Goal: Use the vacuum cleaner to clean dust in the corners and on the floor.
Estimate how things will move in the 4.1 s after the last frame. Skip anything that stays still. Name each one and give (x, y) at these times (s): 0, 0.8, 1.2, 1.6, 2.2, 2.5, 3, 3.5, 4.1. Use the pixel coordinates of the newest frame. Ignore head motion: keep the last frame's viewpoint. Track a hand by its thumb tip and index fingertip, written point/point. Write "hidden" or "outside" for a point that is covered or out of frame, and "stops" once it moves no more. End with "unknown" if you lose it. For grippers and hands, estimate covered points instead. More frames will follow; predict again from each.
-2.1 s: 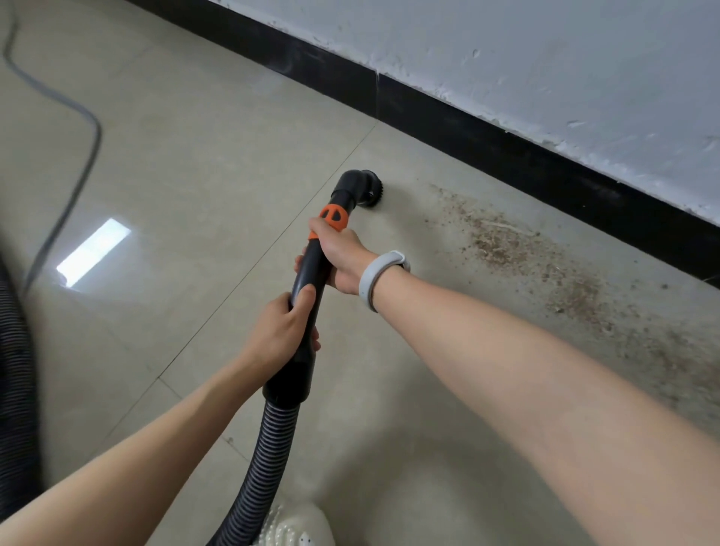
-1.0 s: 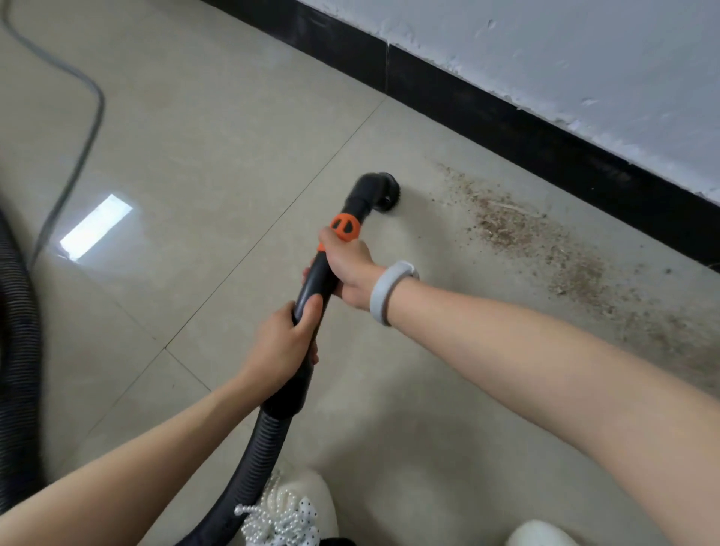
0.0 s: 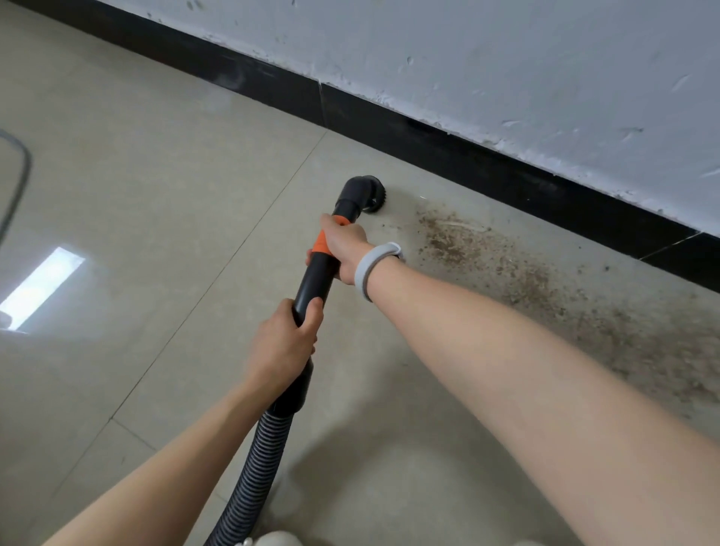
black vacuum wand with orange collar, brush nozzle and hose: (323, 263) (435, 277) (483, 281) (391, 262) (305, 279) (326, 248) (297, 369) (364, 385) (267, 390)
left hand: (316, 296)/(311, 319) (424, 302)/(404, 320) (472, 308)/(436, 310) (384, 290)/(362, 305) (305, 285)/(302, 316) (322, 257)/(318, 292) (300, 381)/(288, 410) (362, 399)/(339, 426) (275, 400)/(257, 434)
right hand: (323, 224)/(326, 236) (445, 236)/(441, 252) (496, 242)/(483, 255) (393, 221)/(395, 233) (301, 239)/(307, 252) (329, 210)/(328, 226) (314, 290)/(313, 311) (403, 319)/(393, 340) (278, 305)/(280, 331)

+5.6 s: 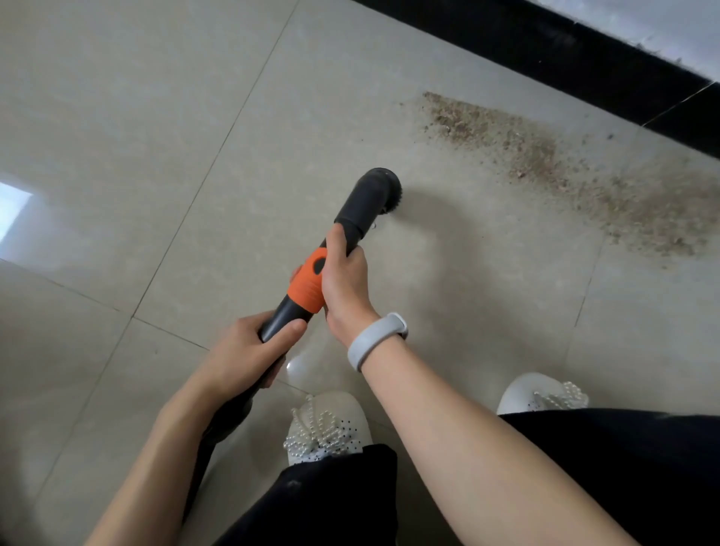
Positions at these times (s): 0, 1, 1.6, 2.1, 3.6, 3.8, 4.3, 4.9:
black vacuum wand with orange collar, brush nozzle and hose: (294, 311) (277, 281) (321, 262) (325, 310) (460, 237) (474, 244) (379, 192) (457, 210)
left hand: (309, 323)/(282, 346) (286, 285)/(274, 319) (324, 261)/(312, 292) (329, 311)/(313, 341) (438, 257)/(420, 289) (447, 265)/(426, 296) (363, 218)/(372, 270) (442, 227)/(426, 276)
right hand: (324, 221)/(320, 252) (288, 193)/(290, 225) (347, 191)/(342, 214) (363, 237)/(354, 263) (485, 188)/(470, 209) (503, 199)/(488, 215) (379, 142)/(382, 165) (469, 162)/(463, 185)

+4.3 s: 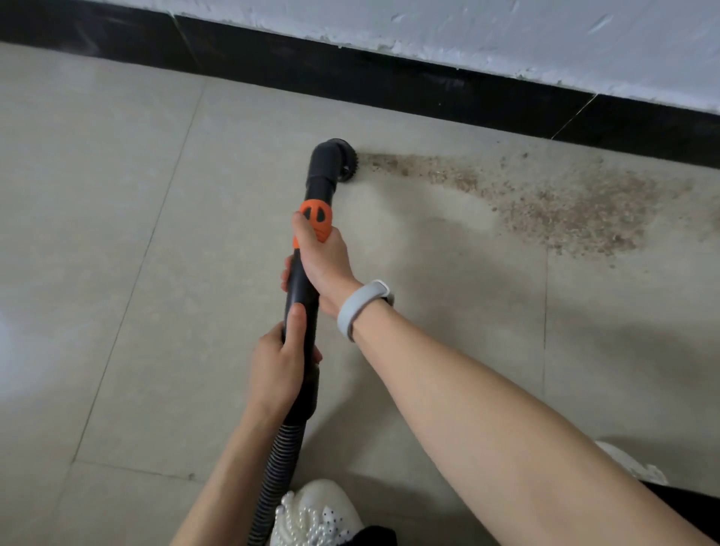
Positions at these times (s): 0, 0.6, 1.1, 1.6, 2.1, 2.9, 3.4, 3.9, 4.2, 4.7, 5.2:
black vacuum wand with orange collar, brush nozzle and hose: (305, 270) (387, 270) (392, 246) (291, 247) (368, 241) (465, 207) (518, 213) (470, 228) (461, 252) (404, 294) (285, 341)
left hand: (293, 301)/(317, 351) (376, 292)/(374, 343) (377, 273)/(384, 321) (283, 270)/(316, 319) (356, 259)/(371, 313) (451, 222)/(443, 274) (506, 226)/(488, 267) (458, 246)/(442, 288) (444, 272)/(429, 315) (383, 316)/(377, 361) (274, 373)/(291, 429)
right hand: (293, 222)/(301, 244) (388, 220)/(388, 243) (391, 194)/(393, 218) (273, 193)/(285, 210) (364, 188)/(367, 205) (472, 162)/(466, 184) (528, 168)/(519, 190) (476, 182)/(469, 202) (471, 206)/(464, 227) (413, 238)/(410, 261) (277, 290)/(286, 315)

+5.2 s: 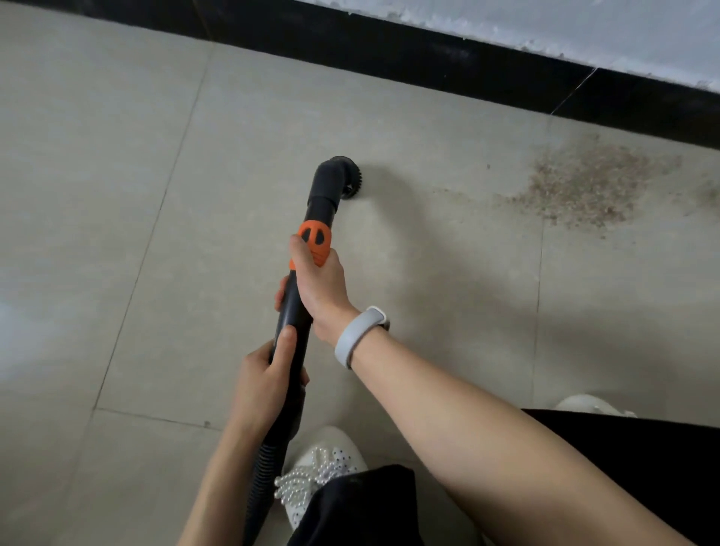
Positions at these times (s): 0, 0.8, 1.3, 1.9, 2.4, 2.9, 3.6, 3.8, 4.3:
black vacuum wand with orange collar, brush nozzle and hose: (299, 293) (419, 286) (292, 296) (311, 347) (412, 313) (395, 310) (483, 257) (490, 223) (506, 180)
left hand: (289, 322)/(305, 374) (399, 305)/(381, 343) (281, 317)/(298, 356) (308, 355)/(310, 398) (397, 318)/(385, 357) (393, 322)/(375, 345) (486, 261)/(458, 283) (497, 227)/(471, 251) (517, 179)/(488, 208)
right hand: (291, 245)/(300, 267) (431, 240)/(425, 259) (283, 246)/(290, 268) (322, 253)/(319, 281) (450, 240)/(433, 264) (428, 234)/(410, 259) (532, 200)/(502, 220) (539, 168)/(501, 188) (546, 121)/(513, 145)

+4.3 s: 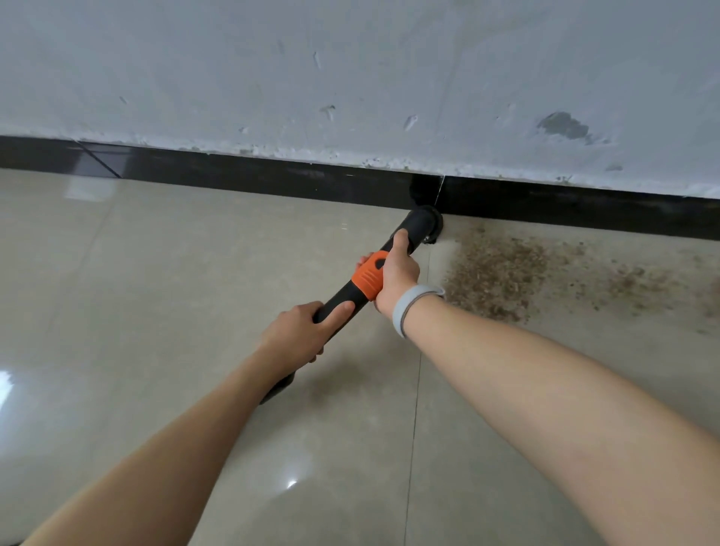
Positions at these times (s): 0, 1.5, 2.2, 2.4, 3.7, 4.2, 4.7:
black vacuum wand with orange collar, brush nozzle and hose: (352, 296) (296, 401) (250, 362) (223, 373) (410, 452) (315, 493) (321, 451)
left hand: (348, 301)/(327, 330) (304, 407)/(272, 439) (245, 370)/(233, 404) (218, 380)/(210, 416) (409, 470)/(369, 454) (319, 512)/(280, 510) (325, 465)/(290, 472)
right hand: (395, 231)/(370, 255) (350, 319)/(334, 347) (280, 275)/(275, 306) (244, 283)/(243, 317) (473, 402)/(457, 415) (380, 424)/(369, 442) (373, 382)/(363, 400)

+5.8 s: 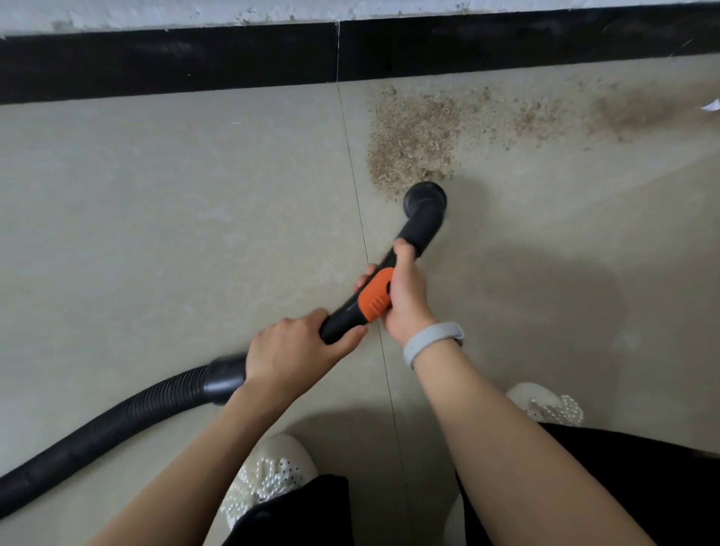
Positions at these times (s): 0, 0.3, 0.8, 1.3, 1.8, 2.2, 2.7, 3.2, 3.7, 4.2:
black vacuum wand with orange collar, brush nozzle and hose: (352, 313) (312, 323) (385, 282) (324, 290) (352, 277) (397, 250) (318, 254) (398, 234) (356, 230) (357, 218)
left hand: (364, 325)/(326, 334) (320, 333)/(286, 353) (393, 291)/(356, 300) (334, 296)/(299, 319) (362, 282)/(328, 302) (407, 256)/(370, 268) (328, 258)/(297, 284) (406, 241)/(371, 255) (368, 234)/(332, 253) (367, 219)/(336, 242)
right hand: (388, 243)/(384, 263) (345, 248)/(340, 267) (420, 219)/(412, 239) (353, 218)/(347, 237) (382, 208)/(372, 227) (431, 189)/(422, 209) (341, 185)/(338, 204) (428, 174)/(419, 194) (381, 163)/(376, 183) (380, 149)/(370, 173)

